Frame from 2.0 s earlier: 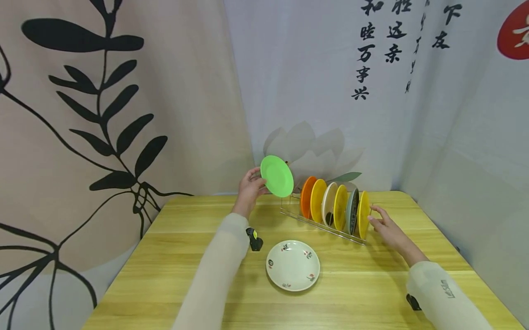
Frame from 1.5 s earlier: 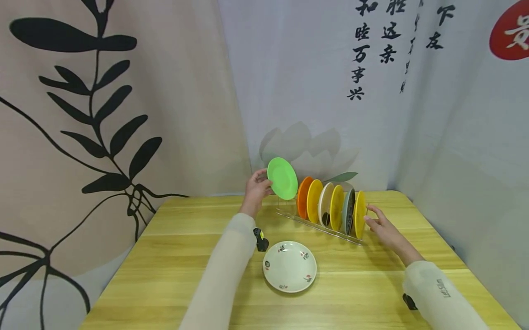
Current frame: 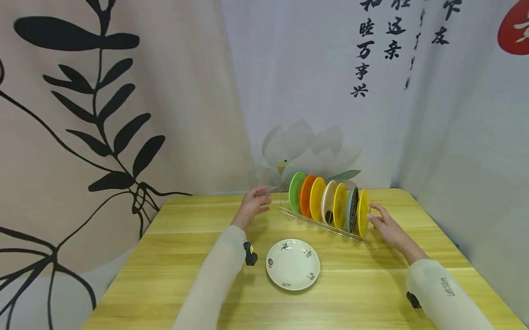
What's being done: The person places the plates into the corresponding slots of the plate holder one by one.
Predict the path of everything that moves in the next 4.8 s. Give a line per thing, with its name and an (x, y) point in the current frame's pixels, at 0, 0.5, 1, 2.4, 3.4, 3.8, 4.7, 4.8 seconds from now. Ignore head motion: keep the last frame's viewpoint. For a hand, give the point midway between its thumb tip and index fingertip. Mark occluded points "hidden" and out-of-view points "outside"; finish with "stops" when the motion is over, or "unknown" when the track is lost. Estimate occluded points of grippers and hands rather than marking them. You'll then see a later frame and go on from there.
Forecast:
white floral plate: (293, 265) (293, 265) (293, 265) (293, 264) (279, 248) (270, 238) (256, 210) (256, 208)
left hand: (264, 193) (256, 205) (259, 225) (271, 250) (256, 237) (247, 228) (235, 208) (235, 206)

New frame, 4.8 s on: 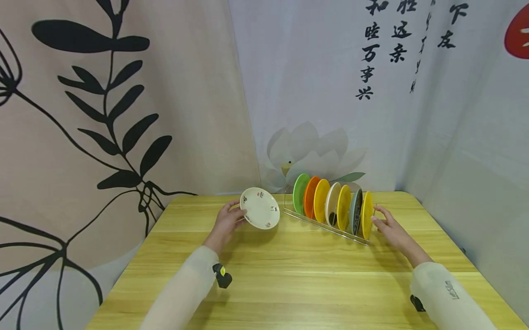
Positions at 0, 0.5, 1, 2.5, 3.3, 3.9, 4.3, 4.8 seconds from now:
white floral plate: (260, 208) (263, 197) (269, 186) (299, 182) stops
left hand: (239, 206) (243, 198) (249, 187) (273, 184) (282, 193) (294, 202) (303, 206) (302, 206)

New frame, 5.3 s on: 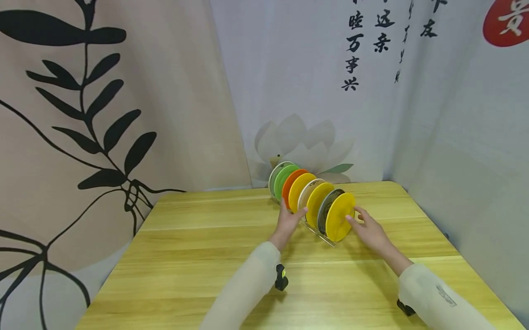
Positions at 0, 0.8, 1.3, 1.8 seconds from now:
left hand: (288, 201) (281, 209) (288, 215) (286, 216)
right hand: (346, 211) (331, 216) (326, 211) (323, 213)

